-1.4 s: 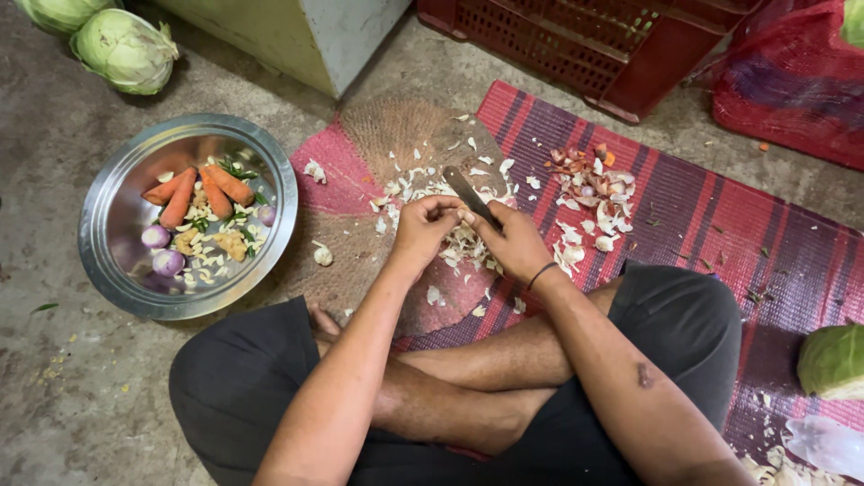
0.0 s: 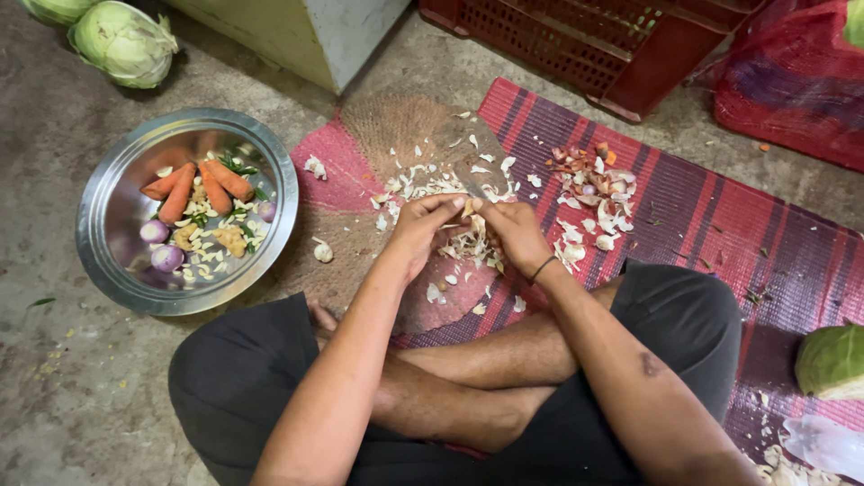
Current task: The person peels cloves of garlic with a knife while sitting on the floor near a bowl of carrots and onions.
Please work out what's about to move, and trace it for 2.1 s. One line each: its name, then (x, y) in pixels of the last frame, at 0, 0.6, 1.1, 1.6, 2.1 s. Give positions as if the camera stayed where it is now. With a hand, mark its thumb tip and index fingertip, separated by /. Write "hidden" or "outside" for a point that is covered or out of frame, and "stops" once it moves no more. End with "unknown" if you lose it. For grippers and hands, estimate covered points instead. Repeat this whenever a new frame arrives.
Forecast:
kitchen knife: (483, 200) (501, 216) (509, 197) (496, 194) (498, 195)
left hand: (458, 203)/(468, 199) (458, 202)/(462, 201) (451, 200)/(452, 185) (461, 208)/(463, 193) (467, 210)/(468, 202)
right hand: (478, 202)/(491, 235) (488, 195)/(495, 230) (490, 202)/(491, 202) (479, 210)/(478, 210) (483, 208)/(483, 213)

